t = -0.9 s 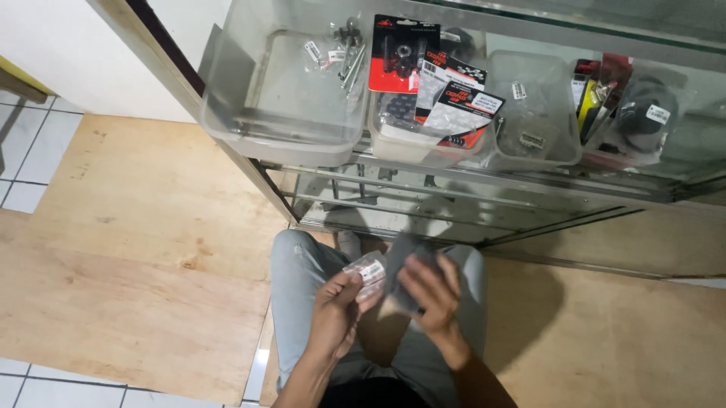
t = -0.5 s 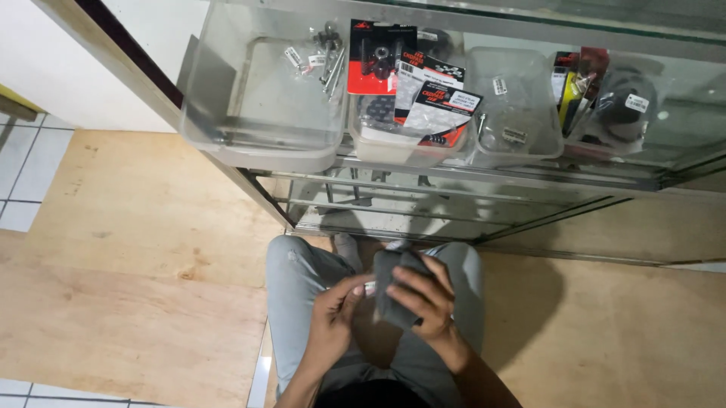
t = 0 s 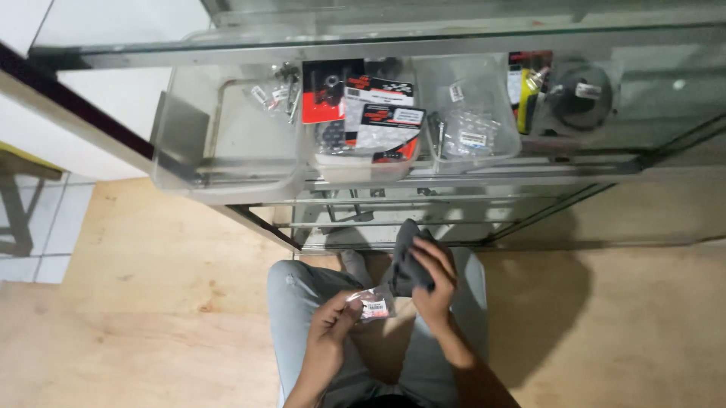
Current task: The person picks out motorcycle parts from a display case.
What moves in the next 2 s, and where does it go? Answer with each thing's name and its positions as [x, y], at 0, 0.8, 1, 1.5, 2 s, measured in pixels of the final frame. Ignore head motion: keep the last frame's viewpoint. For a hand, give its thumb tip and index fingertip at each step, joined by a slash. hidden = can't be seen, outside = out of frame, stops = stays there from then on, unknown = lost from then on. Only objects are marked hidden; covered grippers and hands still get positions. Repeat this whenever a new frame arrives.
dark grey cloth: [410, 261] [384, 268] [382, 266] [391, 285] [411, 277]
left hand: [359, 305]/[375, 300] [450, 130]/[448, 113] [457, 126]/[458, 117] [314, 308]/[311, 300] [298, 107]/[302, 98]
right hand: [402, 277]/[406, 257] [388, 276]/[385, 257] [388, 277]/[384, 257] [396, 281]/[390, 263] [418, 269]/[411, 263]

